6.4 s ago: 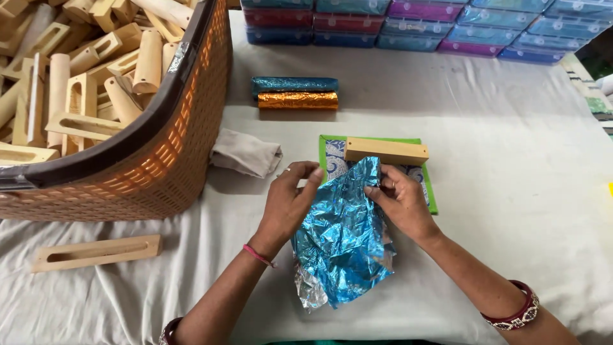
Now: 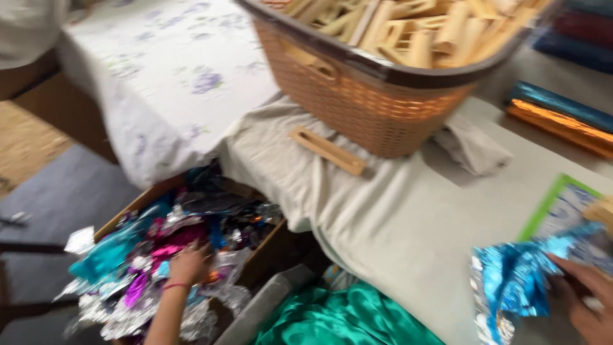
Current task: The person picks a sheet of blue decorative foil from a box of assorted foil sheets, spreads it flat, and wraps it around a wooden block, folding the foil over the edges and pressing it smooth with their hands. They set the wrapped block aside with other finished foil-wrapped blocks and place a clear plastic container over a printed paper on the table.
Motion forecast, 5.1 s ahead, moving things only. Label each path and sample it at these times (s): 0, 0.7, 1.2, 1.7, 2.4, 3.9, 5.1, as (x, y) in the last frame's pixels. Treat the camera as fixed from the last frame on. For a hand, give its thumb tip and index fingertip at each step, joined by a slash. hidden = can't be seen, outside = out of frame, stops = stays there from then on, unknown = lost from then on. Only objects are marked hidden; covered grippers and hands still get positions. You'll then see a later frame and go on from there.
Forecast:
left hand: (212, 255)/(210, 241) outside outside outside outside outside (597, 256)/(587, 231)

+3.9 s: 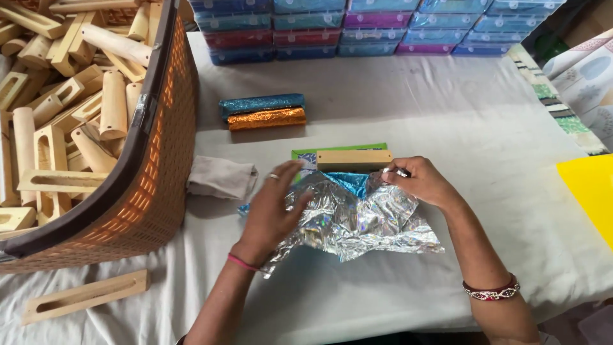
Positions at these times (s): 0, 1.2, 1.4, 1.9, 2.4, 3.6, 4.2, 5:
blue and silver foil sheet: (350, 216) (334, 223) (334, 223) (335, 228) (324, 223) (325, 220) (335, 217) (340, 198)
left hand: (300, 192)/(294, 160) (303, 203)/(292, 187) (296, 193)/(290, 186) (292, 205)/(288, 190) (263, 186)/(261, 186) (264, 190)/(278, 184) (266, 203)/(273, 201) (287, 227)/(271, 228)
right hand: (386, 177)/(386, 179) (343, 206)/(340, 185) (337, 214)/(333, 189) (325, 227)/(318, 194) (331, 227)/(322, 195) (296, 273)/(284, 242) (322, 267)/(305, 249) (340, 210)/(337, 185)

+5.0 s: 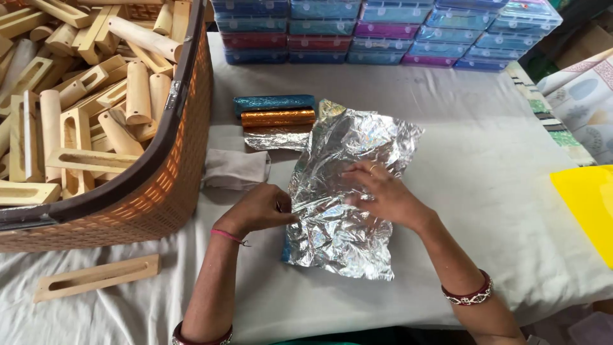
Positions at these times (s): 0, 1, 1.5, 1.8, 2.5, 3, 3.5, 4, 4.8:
blue and silver foil sheet: (347, 192) (338, 207) (348, 194) (354, 188) (361, 230) (367, 219) (347, 228) (343, 254) (352, 189)
left hand: (296, 217)/(279, 218) (308, 200)/(301, 168) (315, 191)/(305, 159) (306, 193)/(303, 163) (317, 206)/(336, 187) (325, 196)/(319, 171) (287, 172)/(278, 145) (312, 184)/(311, 154) (312, 189)/(290, 152)
right hand: (347, 202)/(344, 179) (349, 230)/(339, 187) (357, 232)/(343, 189) (383, 209)/(374, 179) (341, 208)/(336, 186) (370, 175)/(376, 177) (371, 201)/(375, 193) (338, 204)/(337, 175) (384, 152)/(384, 158)

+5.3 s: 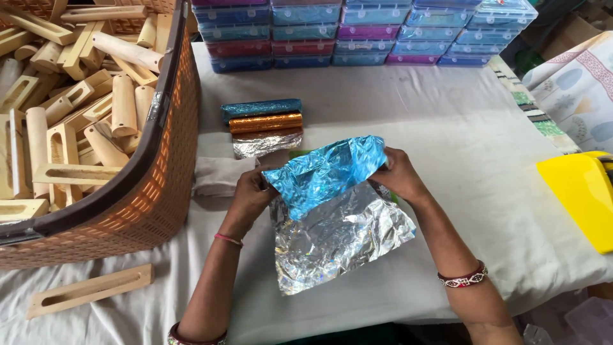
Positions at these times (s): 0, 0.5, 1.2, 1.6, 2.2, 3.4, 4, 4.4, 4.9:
blue and silver foil sheet: (335, 206) (340, 201) (333, 212) (325, 216) (327, 214) (318, 218) (325, 217) (321, 215) (316, 212)
left hand: (282, 184)/(284, 174) (281, 187)/(287, 180) (285, 186)/(286, 186) (290, 203)/(288, 180) (280, 203)/(282, 176) (297, 190)/(297, 160) (325, 206)/(307, 174) stops
right hand: (363, 173)/(362, 163) (373, 169)/(374, 156) (387, 160)/(375, 158) (330, 215)/(321, 184) (382, 184)/(387, 181) (312, 230)/(307, 196) (390, 217)/(404, 188) (364, 263)/(364, 243) (323, 224)/(328, 187)

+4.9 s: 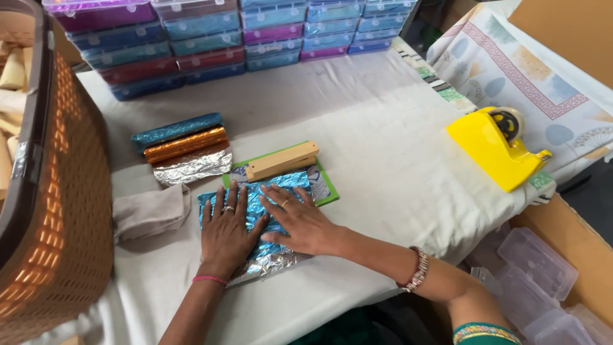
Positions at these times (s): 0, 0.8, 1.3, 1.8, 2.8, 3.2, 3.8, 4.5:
blue and silver foil sheet: (261, 222) (266, 225) (265, 227) (272, 222) (277, 217) (282, 221) (267, 240) (264, 267)
left hand: (268, 217)/(243, 187) (268, 218)/(243, 188) (268, 219)/(244, 187) (269, 213)/(243, 183) (257, 203)/(237, 177) (230, 194)/(215, 171) (236, 202)/(237, 207) (243, 223)/(235, 225)
right hand: (268, 233)/(266, 195) (291, 212)/(302, 175) (278, 220)/(281, 185) (319, 202)/(327, 174) (303, 174)/(308, 172) (297, 163)/(292, 159) (276, 174)/(272, 151) (281, 174)/(272, 157)

